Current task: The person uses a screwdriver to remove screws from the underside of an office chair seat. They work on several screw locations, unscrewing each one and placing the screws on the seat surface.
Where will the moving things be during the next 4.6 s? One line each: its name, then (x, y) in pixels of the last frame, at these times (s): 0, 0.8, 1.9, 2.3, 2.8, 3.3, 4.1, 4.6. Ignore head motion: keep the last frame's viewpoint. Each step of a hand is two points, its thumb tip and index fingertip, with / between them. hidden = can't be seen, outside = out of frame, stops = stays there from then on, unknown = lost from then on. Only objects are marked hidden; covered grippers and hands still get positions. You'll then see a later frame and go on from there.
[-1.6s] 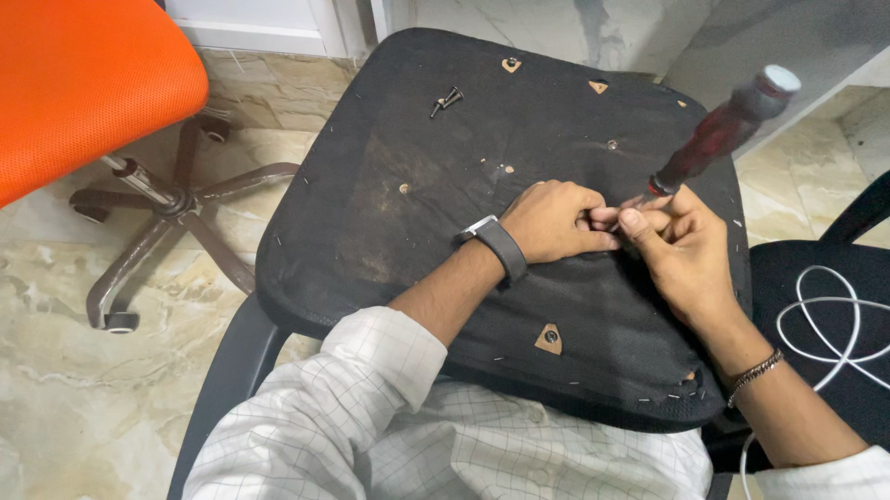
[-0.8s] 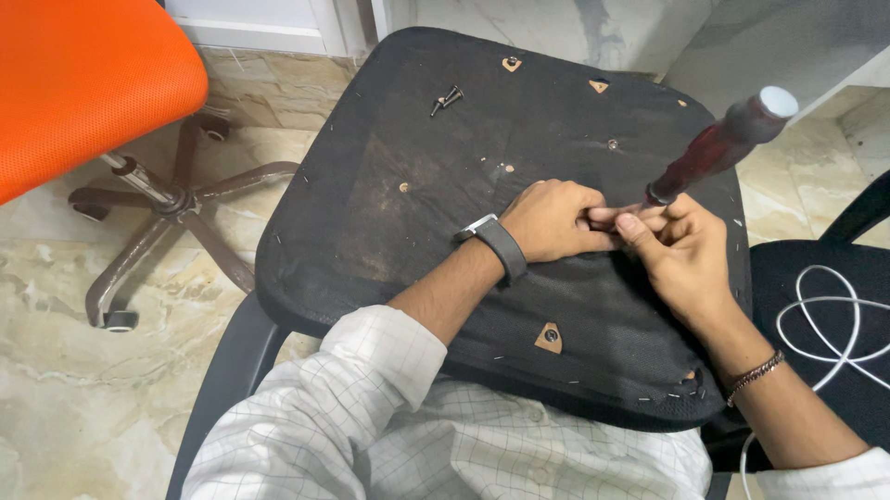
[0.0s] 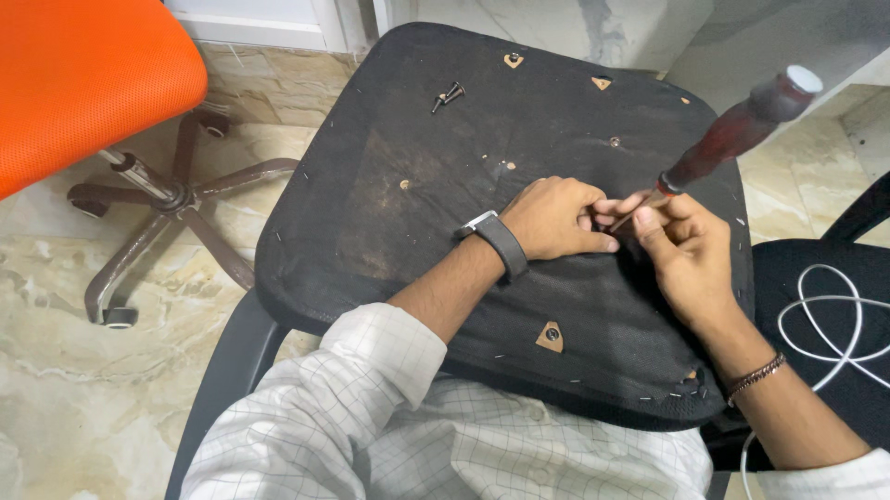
right hand: (637, 210)/(623, 205) (639, 207)/(630, 196) (632, 211)/(632, 206) (638, 209)/(619, 207) (630, 215)/(646, 203) (638, 209)/(621, 206) (634, 212)/(639, 192) (634, 210)/(638, 206)

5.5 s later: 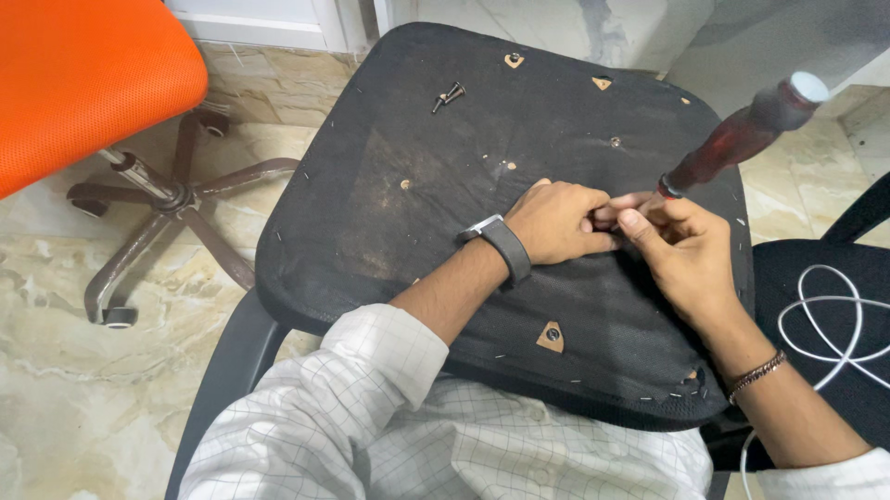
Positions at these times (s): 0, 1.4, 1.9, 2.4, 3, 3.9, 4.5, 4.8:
red and black screwdriver: (698, 164) (705, 152) (713, 168) (717, 165) (708, 158) (765, 200) (762, 189) (715, 170)
left hand: (618, 245)/(596, 231) (619, 246)/(601, 231) (615, 250)/(601, 233) (615, 250)/(607, 228) (616, 250)/(604, 231) (621, 244)/(603, 228) (627, 252)/(607, 227) (617, 267)/(578, 237)
right hand: (627, 217)/(622, 204) (640, 211)/(638, 210) (640, 213)/(643, 208) (642, 204)/(643, 204) (640, 207)/(632, 203) (688, 190)/(695, 190) (693, 185)/(693, 193) (677, 190)/(679, 197)

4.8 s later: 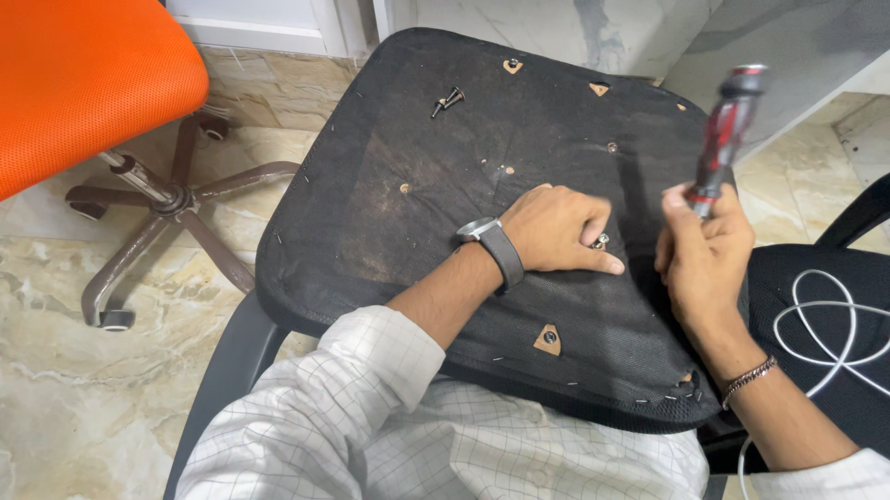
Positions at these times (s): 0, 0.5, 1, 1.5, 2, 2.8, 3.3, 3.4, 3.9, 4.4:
red and black screwdriver: (711, 175) (674, 177) (723, 180) (743, 179) (741, 181) (736, 180) stops
left hand: (613, 271)/(574, 240) (609, 256)/(594, 233) (618, 250)/(583, 238) (612, 246)/(594, 230) (623, 255)/(595, 225) (616, 250)/(602, 232) (615, 249)/(600, 227) (610, 247)/(603, 234) (625, 252)/(594, 238) (607, 249)/(590, 239)
right hand: (673, 195)/(674, 201) (648, 203)/(655, 205) (695, 186)/(685, 228) (716, 188)/(688, 213) (713, 187)/(689, 208) (710, 186)/(686, 210) stops

